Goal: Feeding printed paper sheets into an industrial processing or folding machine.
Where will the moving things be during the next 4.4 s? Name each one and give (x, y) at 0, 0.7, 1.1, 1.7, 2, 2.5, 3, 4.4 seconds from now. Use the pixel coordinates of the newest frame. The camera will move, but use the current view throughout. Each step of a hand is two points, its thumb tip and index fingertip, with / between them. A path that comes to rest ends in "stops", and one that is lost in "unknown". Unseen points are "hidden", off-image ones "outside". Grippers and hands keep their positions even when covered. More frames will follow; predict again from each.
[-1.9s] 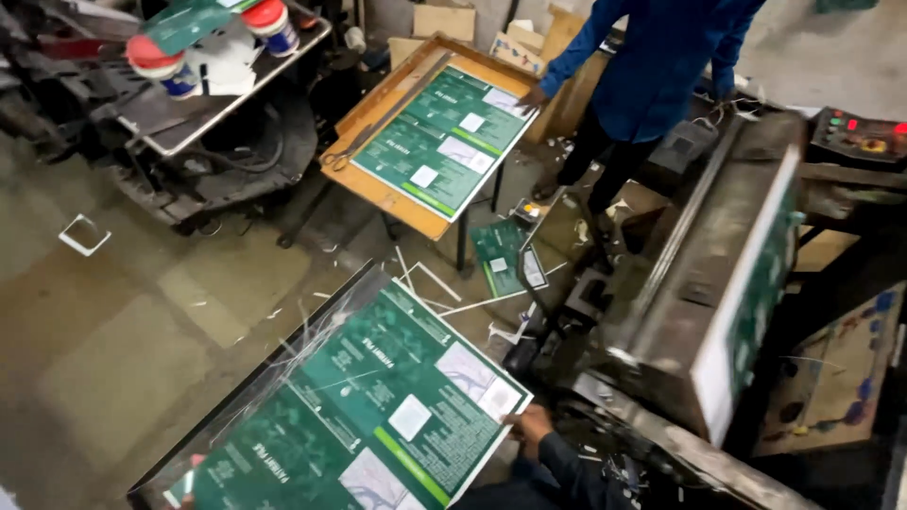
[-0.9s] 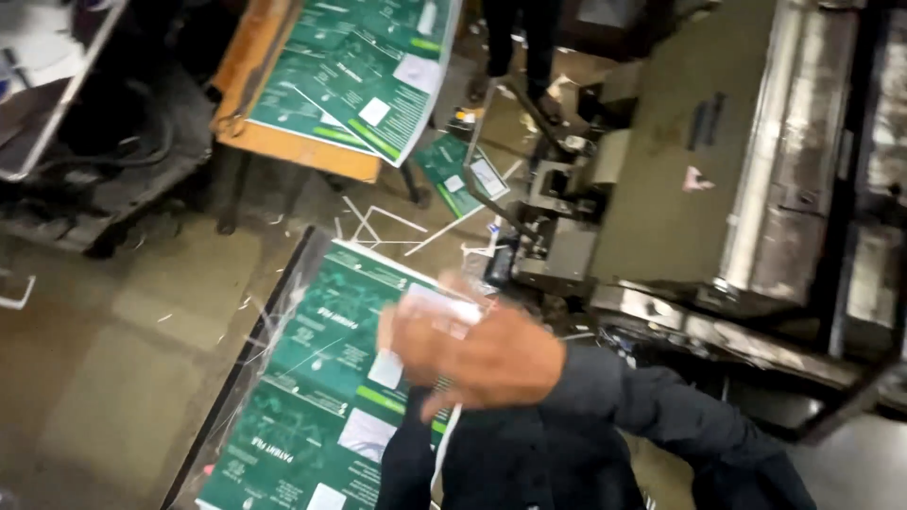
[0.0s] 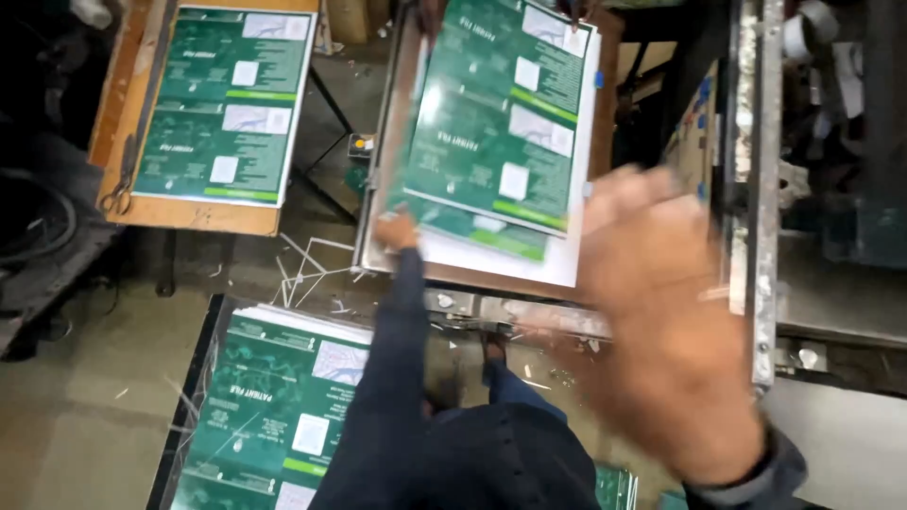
green printed patient file sheet: (468, 231) (356, 350) (270, 443) (270, 443) (270, 443) (270, 443) (270, 443) hidden
green printed patient file sheet: (499, 113) (499, 113) hidden hidden hidden (542, 208) (295, 364) (231, 507)
right hand: (522, 340)/(581, 215) (486, 286)/(367, 257) (438, 398)/(213, 326) (546, 340)/(393, 314) (636, 344)/(540, 321) (557, 368)/(556, 372) (469, 287)/(464, 287) (482, 371)/(491, 343)

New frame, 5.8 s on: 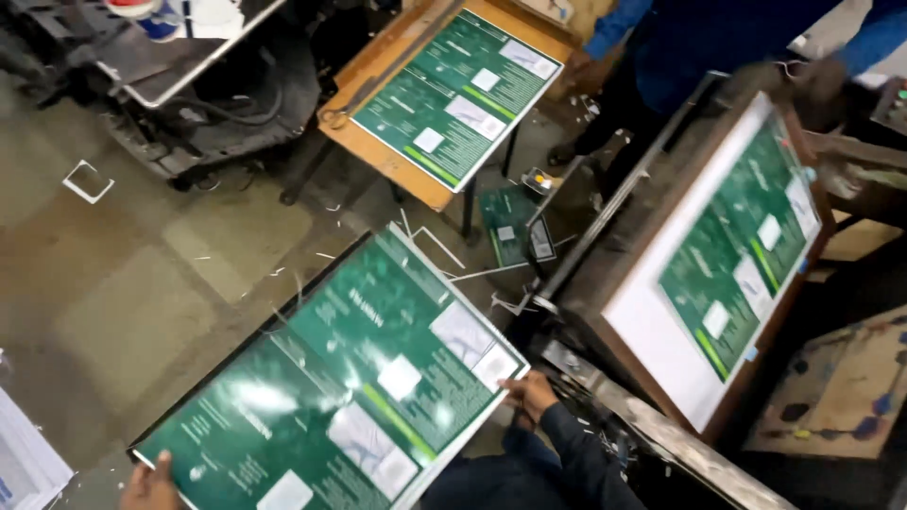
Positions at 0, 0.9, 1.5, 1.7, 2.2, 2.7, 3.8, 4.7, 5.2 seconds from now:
green printed patient file sheet: (333, 397) (356, 382) (356, 382) (356, 382) (356, 382) hidden hidden hidden hidden
green printed patient file sheet: (737, 241) hidden hidden (806, 285) (583, 247) (395, 359) (344, 392) stops
green printed patient file sheet: (456, 96) (456, 96) (456, 96) (456, 96) (456, 96) hidden hidden (654, 298) (408, 318)
left hand: (187, 430)/(186, 437) (288, 393)/(274, 386) (743, 363)/(750, 359) (733, 315)/(718, 299) (480, 247)/(476, 245) (223, 415)/(232, 417) (413, 338)/(399, 322) (593, 258)/(584, 261) (263, 353)/(267, 355)
right hand: (507, 376)/(511, 371) (504, 398)/(512, 372) (591, 444)/(593, 450) (591, 478)/(590, 486) (578, 414)/(574, 412) (536, 339)/(531, 327) (543, 385)/(551, 368) (576, 465)/(583, 462) (556, 326)/(547, 326)

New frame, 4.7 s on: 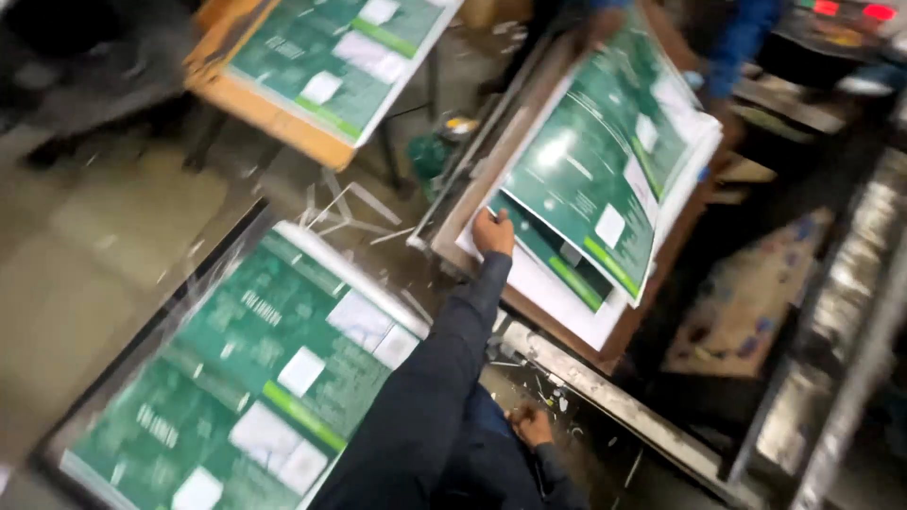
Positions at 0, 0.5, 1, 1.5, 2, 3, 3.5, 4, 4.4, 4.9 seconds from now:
green printed patient file sheet: (553, 258) (292, 312) (221, 383) (117, 469) (142, 411) (142, 411) hidden hidden hidden hidden
green printed patient file sheet: (607, 156) (607, 156) hidden hidden hidden (358, 248) (270, 346) (245, 341) (237, 357) (237, 357)
left hand: (502, 217)/(493, 221) (139, 366)/(146, 366) (79, 440)/(82, 440) (105, 450)/(55, 480) (380, 275)/(382, 261) (217, 279)/(216, 282) (97, 424)/(82, 427) (152, 448)/(99, 486) (195, 390)/(148, 389) (514, 237)/(524, 231)
right hand: (507, 412)/(514, 408) (469, 291)/(463, 291) (456, 303)/(461, 287) (442, 330)/(446, 296) (466, 356)/(480, 337) (472, 312)/(466, 312) (421, 326)/(415, 314) (423, 327)/(428, 294) (423, 319)/(426, 296) (479, 369)/(482, 366)

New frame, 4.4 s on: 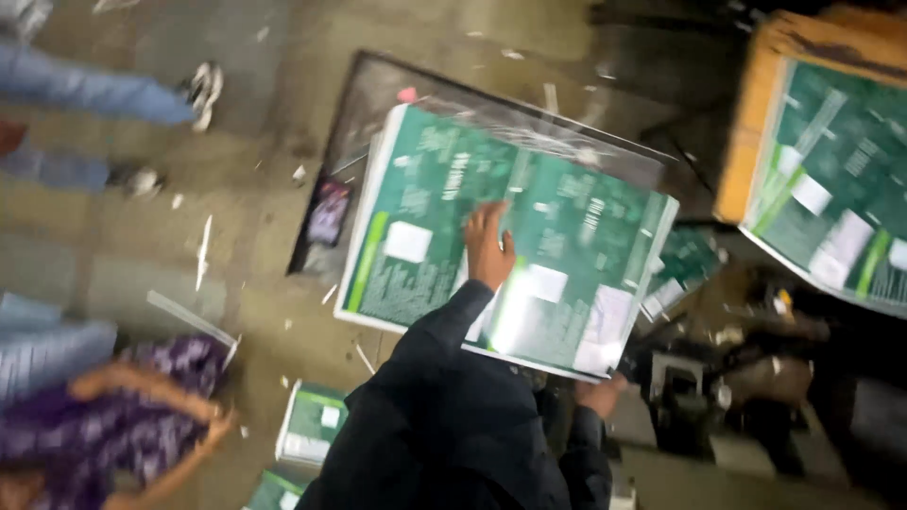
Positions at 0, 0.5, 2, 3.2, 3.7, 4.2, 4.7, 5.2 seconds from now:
green printed patient file sheet: (824, 210) (824, 210) (496, 246) (384, 186) (384, 186) (384, 186) hidden hidden
green printed patient file sheet: (836, 184) (836, 184) hidden outside (737, 410) (573, 239) (498, 218) (477, 205)
left hand: (505, 235)/(501, 200) outside (401, 106)/(390, 80) outside (703, 321)/(695, 313) (428, 94)/(424, 90) (399, 128)/(390, 112) (529, 222)/(534, 211)
right hand: (582, 371)/(608, 368) (539, 428)/(542, 428) (563, 377)/(602, 361) (509, 443)/(508, 442) (536, 440)/(533, 434) (610, 373)/(607, 360) (567, 358)/(571, 348) (565, 380)/(558, 382)

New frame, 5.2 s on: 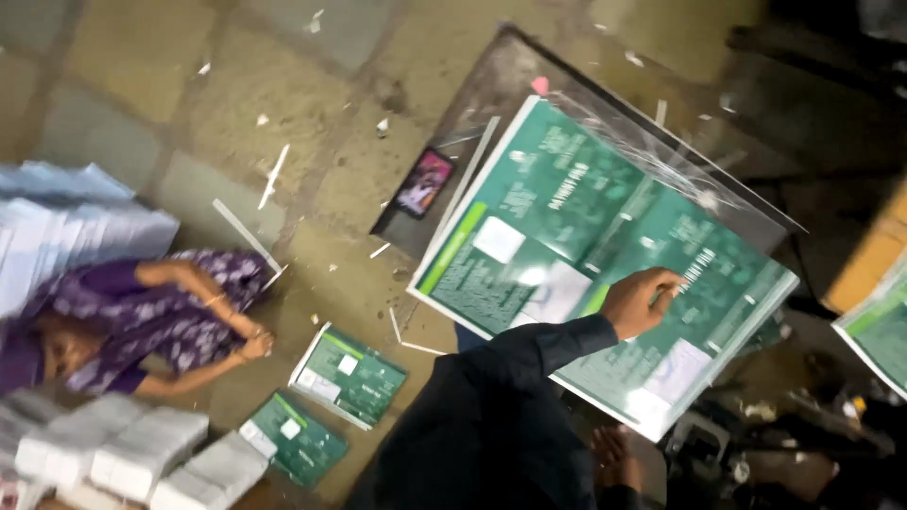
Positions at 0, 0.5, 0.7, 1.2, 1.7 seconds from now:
green printed patient file sheet: hidden hidden outside outside (671, 338)
left hand: (673, 295)/(683, 285) outside outside (802, 350)/(797, 342) (526, 112)/(520, 108)
right hand: (624, 434)/(613, 431) (568, 492)/(561, 484) (544, 499)/(538, 491) (617, 472)/(607, 458) (646, 425)/(653, 415)

